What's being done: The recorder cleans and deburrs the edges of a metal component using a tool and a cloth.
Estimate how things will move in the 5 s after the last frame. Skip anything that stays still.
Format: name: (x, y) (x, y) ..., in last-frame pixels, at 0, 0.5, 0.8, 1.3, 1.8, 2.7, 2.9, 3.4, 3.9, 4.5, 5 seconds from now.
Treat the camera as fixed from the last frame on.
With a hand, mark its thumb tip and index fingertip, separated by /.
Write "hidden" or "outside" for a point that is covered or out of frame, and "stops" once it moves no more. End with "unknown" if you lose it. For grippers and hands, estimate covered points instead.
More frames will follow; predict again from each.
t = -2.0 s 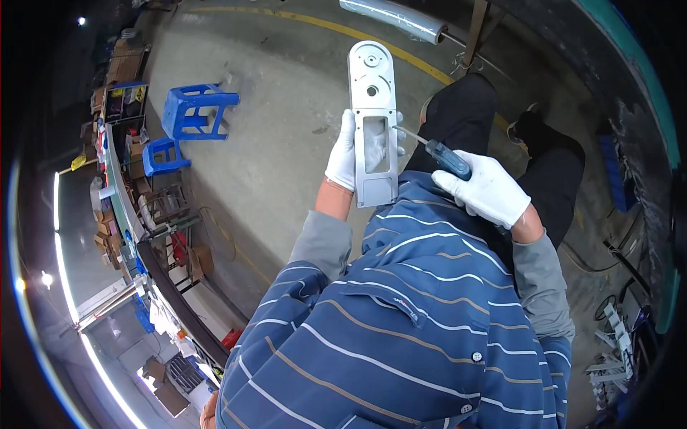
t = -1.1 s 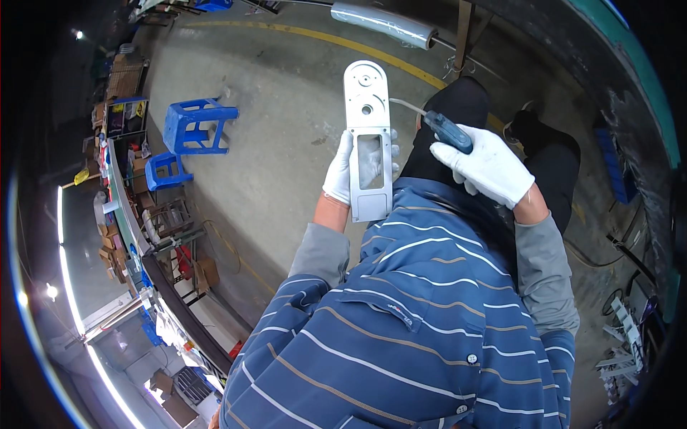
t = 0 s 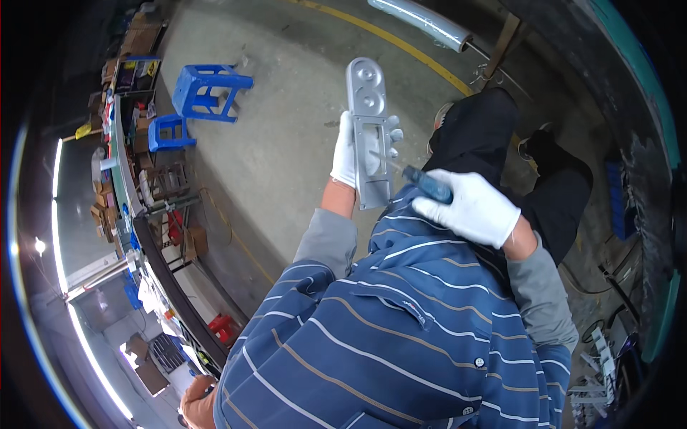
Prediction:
aluminium plate with rounded end and rectangular window: (369, 131) (379, 128) (383, 129) (385, 131) (393, 143) (397, 135) (385, 139) (381, 136) (381, 132) (376, 126) (371, 140)
blue air blow gun with metal nozzle: (427, 184) (428, 211) (425, 208) (429, 192) (431, 185) (431, 192) (419, 195) (416, 204) (427, 209) (474, 182) (472, 143)
left hand: (347, 112)/(380, 107) (386, 118)/(379, 98) (391, 121)/(382, 100) (395, 127)/(387, 103) (374, 115)/(395, 116) (393, 119)/(399, 117) (392, 131)/(392, 123) (389, 125)/(383, 110) (382, 127)/(385, 103) (370, 114)/(389, 97) (366, 129)/(383, 113)
right hand: (419, 205)/(429, 195) (424, 229)/(435, 206) (423, 226)/(435, 204) (425, 204)/(439, 189) (428, 202)/(441, 184) (427, 204)/(440, 188) (418, 207)/(429, 196) (416, 222)/(428, 212) (427, 218)/(438, 207) (463, 200)/(472, 201) (464, 152)/(461, 169)

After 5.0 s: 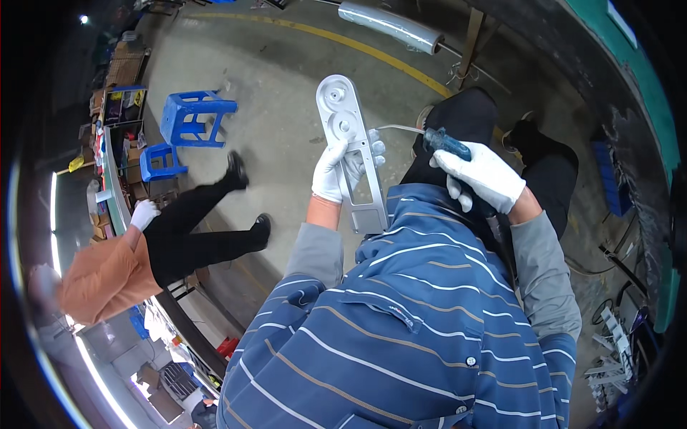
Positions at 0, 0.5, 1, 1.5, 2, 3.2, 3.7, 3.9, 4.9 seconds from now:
aluminium plate with rounded end and rectangular window: (351, 152) (352, 155) (347, 160) (346, 153) (351, 160) (361, 161) (364, 166) (363, 165) (370, 163)
blue air blow gun with metal nozzle: (447, 145) (444, 156) (439, 173) (444, 181) (441, 205) (430, 177) (429, 177) (432, 172) (445, 176)
left hand: (345, 142)/(361, 125) (338, 140)/(358, 126) (338, 141)/(354, 129) (334, 134)/(351, 125) (338, 137)/(357, 134) (353, 144)/(363, 146) (356, 147)/(368, 148) (357, 149)/(368, 147) (363, 145)/(381, 141)
right hand: (439, 154)/(438, 171) (438, 166)/(440, 185) (432, 182)/(436, 200) (444, 187)/(437, 203) (446, 210)/(431, 215) (420, 190)/(430, 199) (420, 188)/(429, 200) (425, 184)/(432, 198) (433, 192)/(446, 203)

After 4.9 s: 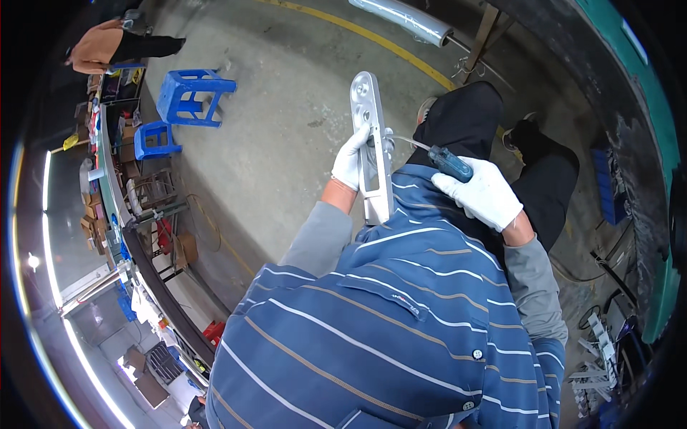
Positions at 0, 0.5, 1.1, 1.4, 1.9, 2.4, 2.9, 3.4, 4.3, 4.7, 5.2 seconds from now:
aluminium plate with rounded end and rectangular window: (371, 147) (373, 149) (366, 145) (364, 144) (361, 143) (361, 142) (363, 138) (367, 136) (376, 122) (367, 121) (350, 119)
blue air blow gun with metal nozzle: (450, 163) (448, 166) (449, 184) (448, 190) (447, 198) (451, 204) (455, 177) (467, 171) (468, 183) (443, 190) (420, 193)
left hand: (366, 128)/(384, 126) (367, 129)/(382, 127) (360, 126)/(370, 124) (356, 124)/(367, 122) (353, 123)/(364, 121) (350, 119)/(366, 121) (354, 116)/(370, 117) (354, 115)/(376, 110) (355, 105)/(383, 96) (350, 95)/(370, 88) (352, 100)/(332, 89)
right hand: (437, 177)/(449, 190) (434, 180)/(447, 187) (435, 197)/(447, 199) (434, 206)/(448, 207) (434, 213)/(447, 214) (439, 220)/(448, 219) (442, 195)/(455, 201) (453, 198)/(465, 201) (454, 202)/(462, 202) (431, 209)/(441, 197) (423, 207)/(438, 194)

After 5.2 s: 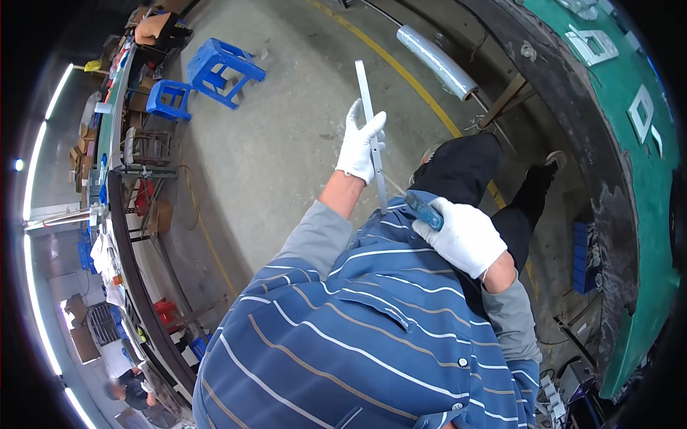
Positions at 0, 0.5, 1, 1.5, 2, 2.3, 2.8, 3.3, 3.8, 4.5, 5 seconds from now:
aluminium plate with rounded end and rectangular window: (371, 135) (365, 133) (401, 136) (586, 81) (614, 87) stops
blue air blow gun with metal nozzle: (424, 210) (422, 226) (471, 221) (510, 237) (512, 232) (516, 230) (521, 230) (520, 226) (518, 231) (444, 210) (420, 189)
aluminium plate with rounded end and rectangular window: (641, 113) (641, 113) (641, 113) (641, 113) (641, 113) (644, 108) (642, 143) (645, 150) (593, 160) (389, 145) (385, 135)
left hand: (386, 117)/(367, 103) (375, 121)/(378, 105) (410, 117)/(423, 121) (598, 77)/(593, 71) (641, 105)/(633, 79) (643, 128)/(634, 100) (631, 155)/(623, 133) (635, 165)/(629, 133) (577, 179)/(592, 164) (373, 104)/(404, 105) (380, 113)/(411, 115)
right hand: (425, 223)/(438, 216) (422, 230)/(435, 227) (463, 235)/(464, 231) (500, 247)/(491, 237) (508, 240)/(496, 236) (513, 237)/(499, 235) (516, 236)/(502, 235) (512, 233)/(500, 235) (512, 237)/(499, 234) (438, 220)/(444, 214) (416, 194)/(427, 200)

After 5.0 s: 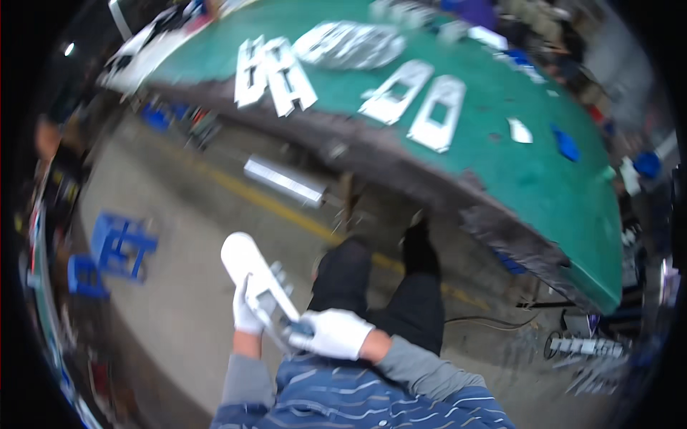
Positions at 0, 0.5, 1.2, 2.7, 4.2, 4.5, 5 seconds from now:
blue air blow gun with metal nozzle: (302, 327) (319, 305) (338, 295) (346, 311) (334, 300) (318, 298) (319, 283)
aluminium plate with rounded end and rectangular window: (261, 290) (268, 285) (275, 276) (274, 286) (276, 287) stops
left hand: (249, 273)/(275, 260) (255, 266)/(280, 257) (262, 260)/(286, 253) (257, 260)/(283, 249) (233, 262)/(280, 248) (235, 265)/(281, 252) (234, 266)/(281, 255)
right hand: (298, 336)/(314, 330) (310, 322)/(322, 320) (331, 319)/(335, 317) (337, 325)/(346, 325) (324, 315)/(339, 319) (311, 313)/(323, 313) (309, 298)/(326, 301)

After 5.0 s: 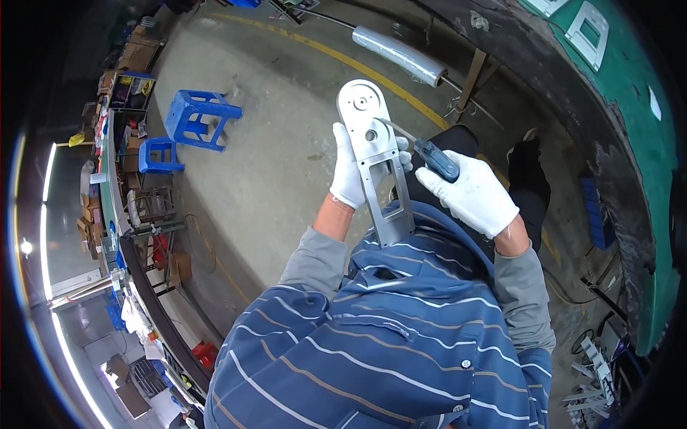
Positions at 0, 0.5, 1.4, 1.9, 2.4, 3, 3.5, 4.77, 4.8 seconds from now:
blue air blow gun with metal nozzle: (436, 159) (433, 138) (440, 134) (414, 155) (417, 133) (420, 134) (432, 151) (424, 139) (424, 139)
left hand: (330, 127)/(388, 122) (338, 124)/(392, 122) (380, 117)/(390, 109) (380, 137)/(382, 113) (384, 142)/(378, 112) (379, 138)/(383, 109) (382, 133)/(385, 109) (381, 139)/(383, 116) (381, 139)/(382, 115)
right hand: (422, 173)/(438, 183) (421, 152)/(430, 162) (427, 145)/(432, 160) (403, 168)/(417, 173) (405, 150)/(421, 155) (412, 158)/(425, 151) (422, 160)/(436, 164) (412, 155)/(426, 157) (412, 155)/(426, 157)

